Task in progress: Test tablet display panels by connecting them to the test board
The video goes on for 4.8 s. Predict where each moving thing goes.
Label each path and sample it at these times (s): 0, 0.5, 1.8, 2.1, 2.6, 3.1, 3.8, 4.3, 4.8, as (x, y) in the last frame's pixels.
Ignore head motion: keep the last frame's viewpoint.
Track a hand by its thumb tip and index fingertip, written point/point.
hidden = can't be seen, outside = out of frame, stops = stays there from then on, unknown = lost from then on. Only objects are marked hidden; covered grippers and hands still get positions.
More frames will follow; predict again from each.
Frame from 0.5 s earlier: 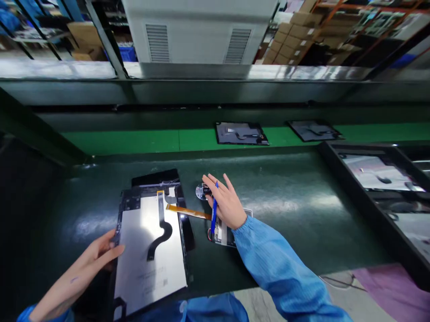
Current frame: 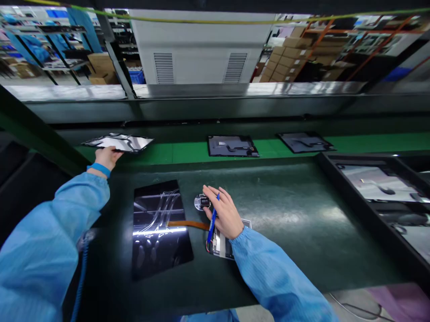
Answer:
tablet display panel: (120, 142) (92, 151) (92, 151) (92, 151) (92, 151) (92, 151) hidden hidden hidden
tablet display panel: (160, 228) (160, 228) hidden (145, 225) (154, 226) (151, 220) (154, 216) stops
blue marker pen: (214, 219) (217, 218) (208, 235) (218, 243) (213, 237) (200, 243) (203, 246) stops
orange flex test cable: (188, 224) (188, 224) (184, 221) (199, 234) (184, 224) (174, 227) (176, 229) stops
left hand: (121, 139)/(123, 138) (133, 158)/(124, 148) unknown
right hand: (207, 206)/(201, 187) (205, 207)/(201, 192) (197, 232)/(195, 219) (197, 239)/(192, 224) (183, 223)/(182, 230) (175, 228)/(175, 230) (177, 230)/(177, 235) stops

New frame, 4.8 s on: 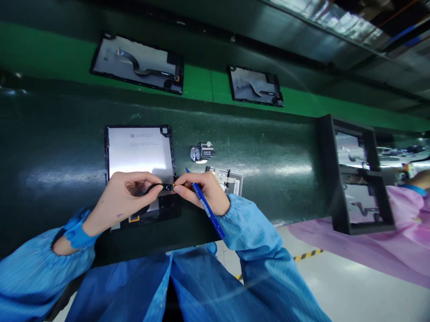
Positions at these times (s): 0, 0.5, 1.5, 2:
blue marker pen: (206, 205) (203, 215) (166, 212) (173, 212)
orange flex test cable: (173, 188) (172, 195) (164, 182) (164, 182)
left hand: (162, 186)/(162, 188) (169, 192)/(170, 195) (115, 145)/(113, 125) (115, 144)/(121, 129)
right hand: (174, 188)/(174, 191) (172, 195)/(177, 201) (133, 203)/(148, 210) (146, 200)/(150, 201)

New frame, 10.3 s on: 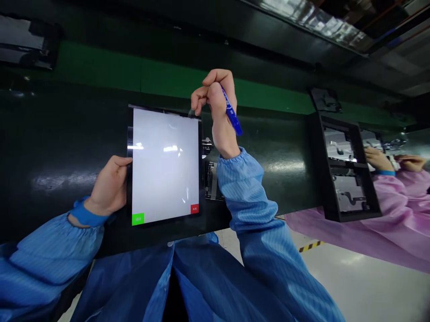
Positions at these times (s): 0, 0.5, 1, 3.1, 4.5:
tablet display panel: (165, 165) (167, 168) (165, 170) (156, 238) (151, 205)
blue marker pen: (230, 112) (119, 282) (233, 189) (212, 201) (203, 201)
clear protective film: (165, 111) (142, 218) (158, 161) hidden hidden
left hand: (132, 158)/(131, 157) (130, 165)/(146, 156) (130, 165)/(131, 164) unknown
right hand: (211, 72)/(206, 86) outside/(152, 293) (200, 191)/(205, 159) (192, 193)/(185, 191) (177, 195)/(177, 196)

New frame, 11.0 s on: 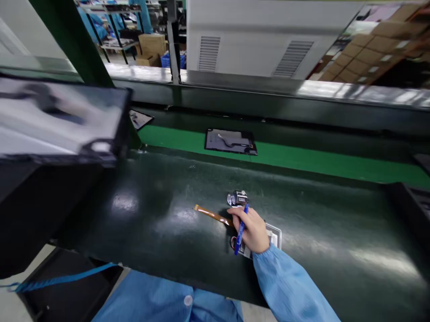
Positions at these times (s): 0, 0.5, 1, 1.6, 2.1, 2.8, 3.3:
stack of two tablet display panels: hidden (166, 160) (153, 187) (186, 204) (185, 205) (187, 198) (187, 198)
blue marker pen: (241, 229) (238, 227) (239, 231) (263, 238) (250, 234) (229, 230) (230, 231)
orange flex test cable: (213, 215) (212, 215) (214, 213) (237, 218) (225, 216) (209, 215) (210, 219)
right hand: (235, 214)/(227, 212) (229, 216)/(226, 209) (227, 226)/(227, 212) (240, 226)/(240, 222) (226, 220)/(227, 222) (209, 212)/(207, 220) (209, 215)/(210, 224)

